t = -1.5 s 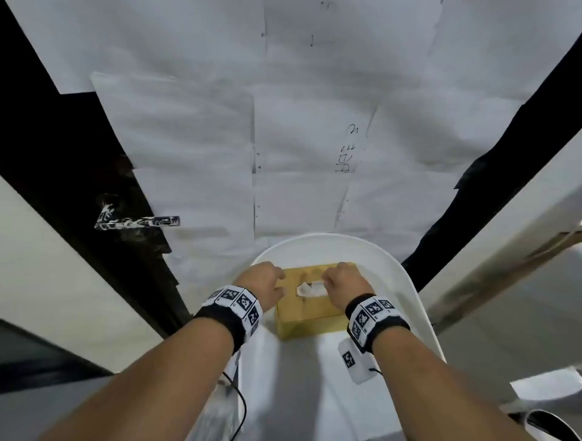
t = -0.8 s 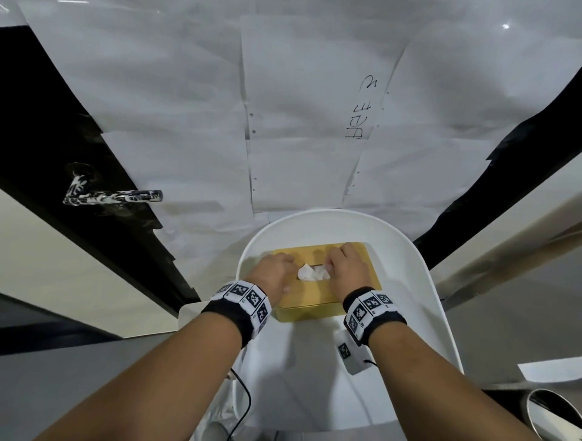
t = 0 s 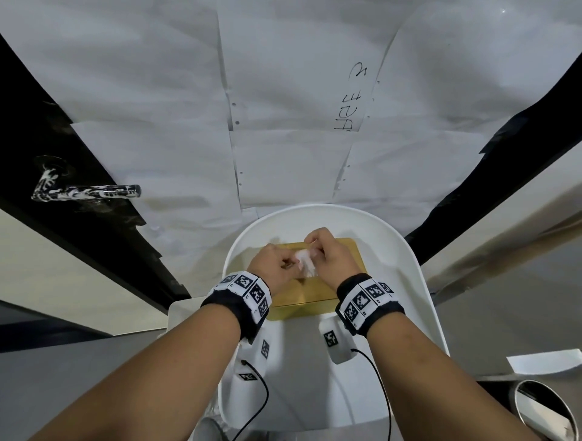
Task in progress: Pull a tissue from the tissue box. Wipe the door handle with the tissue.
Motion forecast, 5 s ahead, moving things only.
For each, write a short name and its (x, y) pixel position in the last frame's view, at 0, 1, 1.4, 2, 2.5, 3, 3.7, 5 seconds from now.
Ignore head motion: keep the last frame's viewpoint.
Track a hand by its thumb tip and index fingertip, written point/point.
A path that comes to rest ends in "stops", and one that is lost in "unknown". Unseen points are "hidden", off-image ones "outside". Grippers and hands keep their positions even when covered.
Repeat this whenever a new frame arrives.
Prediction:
white paper tissue: (306, 263) (309, 257) (297, 251) (280, 260) (266, 256) (270, 252) (228, 246) (90, 224)
left hand: (300, 266)/(298, 271) (292, 270)/(293, 267) (290, 252)/(281, 256) (272, 246)/(271, 251) (250, 235)/(254, 238) (258, 237)/(271, 240) (211, 221)/(194, 246) (4, 187)/(10, 177)
right hand: (316, 256)/(307, 246) (320, 249)/(320, 251) (304, 243)/(306, 225) (294, 241)/(290, 236) (291, 254)/(286, 246) (280, 251)/(266, 227) (254, 227)/(249, 234) (107, 192)/(98, 204)

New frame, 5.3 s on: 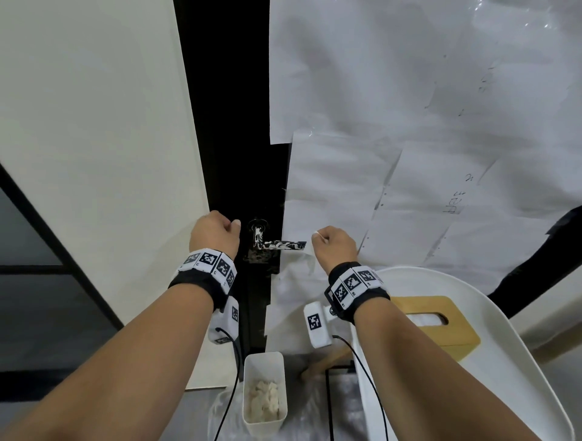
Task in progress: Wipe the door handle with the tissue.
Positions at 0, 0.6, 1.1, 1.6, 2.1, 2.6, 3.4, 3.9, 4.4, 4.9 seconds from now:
white paper tissue: (314, 249) (301, 249) (311, 247) (305, 245) (299, 247) (299, 247) (305, 247) (308, 262) (291, 261) (306, 245)
left hand: (236, 219)/(229, 229) (227, 213)/(211, 224) (228, 214)/(212, 228) (228, 198)/(196, 179) (226, 198)/(190, 163) (227, 198)/(193, 162) stops
right hand: (319, 233)/(315, 240) (310, 247)/(306, 244) (320, 244)/(314, 244) (311, 240)/(306, 240) (310, 246)/(302, 243) (311, 248)/(302, 242) (320, 249)/(311, 247) (318, 246)/(320, 261) (302, 253)/(298, 259) (315, 246)/(314, 250)

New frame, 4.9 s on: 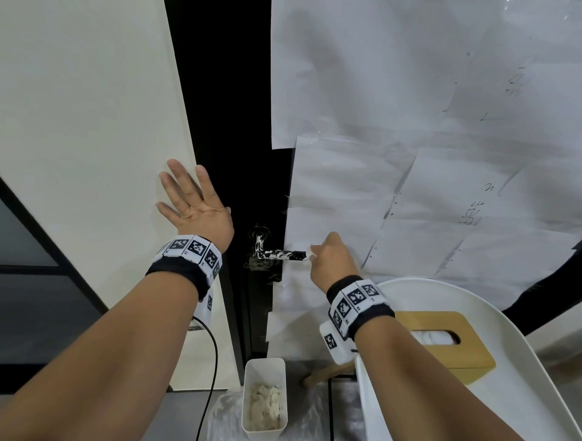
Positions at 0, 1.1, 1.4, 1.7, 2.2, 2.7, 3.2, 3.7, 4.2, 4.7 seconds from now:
white paper tissue: (309, 256) (297, 256) (304, 257) (285, 254) (290, 256) (291, 258) (289, 258) stops
right hand: (318, 257)/(318, 261) (316, 260)/(305, 263) (315, 254)/(306, 248) (305, 260)/(293, 260) (300, 257)/(291, 251) (303, 258)/(293, 253) (304, 260)/(291, 252) (298, 257)/(288, 258) (298, 257)/(286, 249) (299, 258)/(287, 251)

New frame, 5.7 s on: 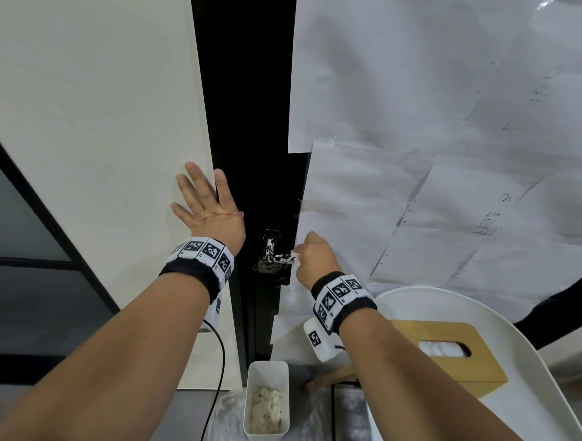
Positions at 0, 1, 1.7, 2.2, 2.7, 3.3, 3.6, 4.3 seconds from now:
white paper tissue: (294, 258) (317, 261) (299, 259) (303, 262) (300, 260) (285, 258) (287, 288) (279, 271)
right hand: (309, 263)/(297, 254) (323, 261)/(319, 260) (312, 263)/(299, 254) (319, 267)/(305, 256) (316, 260)/(305, 257) (298, 265)/(282, 254) (296, 273)/(292, 275) (290, 265)/(288, 267)

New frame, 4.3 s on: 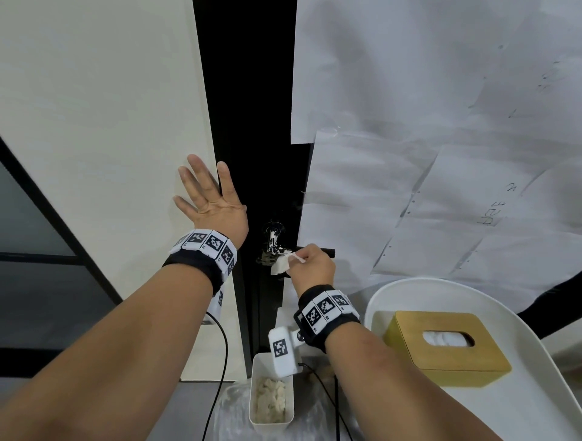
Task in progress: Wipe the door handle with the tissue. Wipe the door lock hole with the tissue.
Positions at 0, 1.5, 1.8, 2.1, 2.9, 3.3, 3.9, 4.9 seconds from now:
white paper tissue: (283, 263) (293, 246) (280, 250) (293, 249) (284, 239) (266, 249) (274, 233) (277, 232)
left hand: (243, 197)/(213, 163) (244, 201)/(207, 160) (244, 200)/(209, 159) (244, 201)/(208, 161) (240, 216)/(244, 192) (265, 234)/(261, 221) (246, 210)/(245, 217) (247, 208)/(247, 207)
right hand: (294, 257)/(292, 259) (302, 250)/(296, 251) (292, 258)/(280, 257) (303, 252)/(296, 254) (295, 230)/(288, 221) (270, 239)/(267, 223) (296, 231)/(290, 233) (304, 235)/(297, 230)

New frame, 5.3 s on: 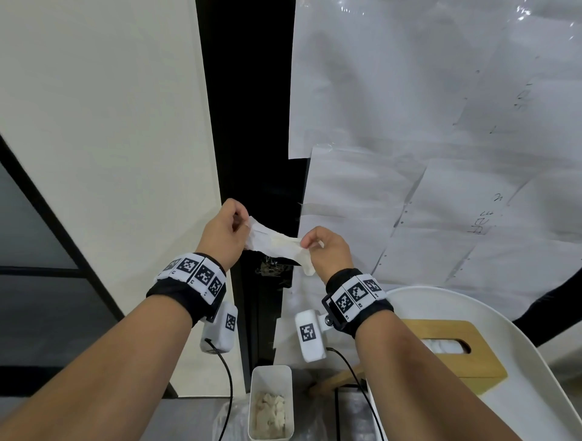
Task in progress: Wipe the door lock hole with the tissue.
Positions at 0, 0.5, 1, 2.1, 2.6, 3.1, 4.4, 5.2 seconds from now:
white paper tissue: (277, 244) (277, 245) (283, 249) (275, 247) (278, 246) (275, 262) (276, 254) (282, 247)
left hand: (244, 223)/(247, 220) (242, 235)/(260, 223) (245, 243)/(262, 225) (278, 237)/(275, 238) (277, 238)/(270, 235) (258, 252)/(269, 252) (271, 244)/(271, 251) (278, 240)/(274, 240)
right hand: (319, 246)/(303, 245) (320, 257)/(305, 243) (313, 246)/(314, 229) (306, 255)/(293, 238) (294, 240)/(295, 241) (291, 248)/(290, 255) (304, 259)/(306, 258) (305, 261)/(306, 258)

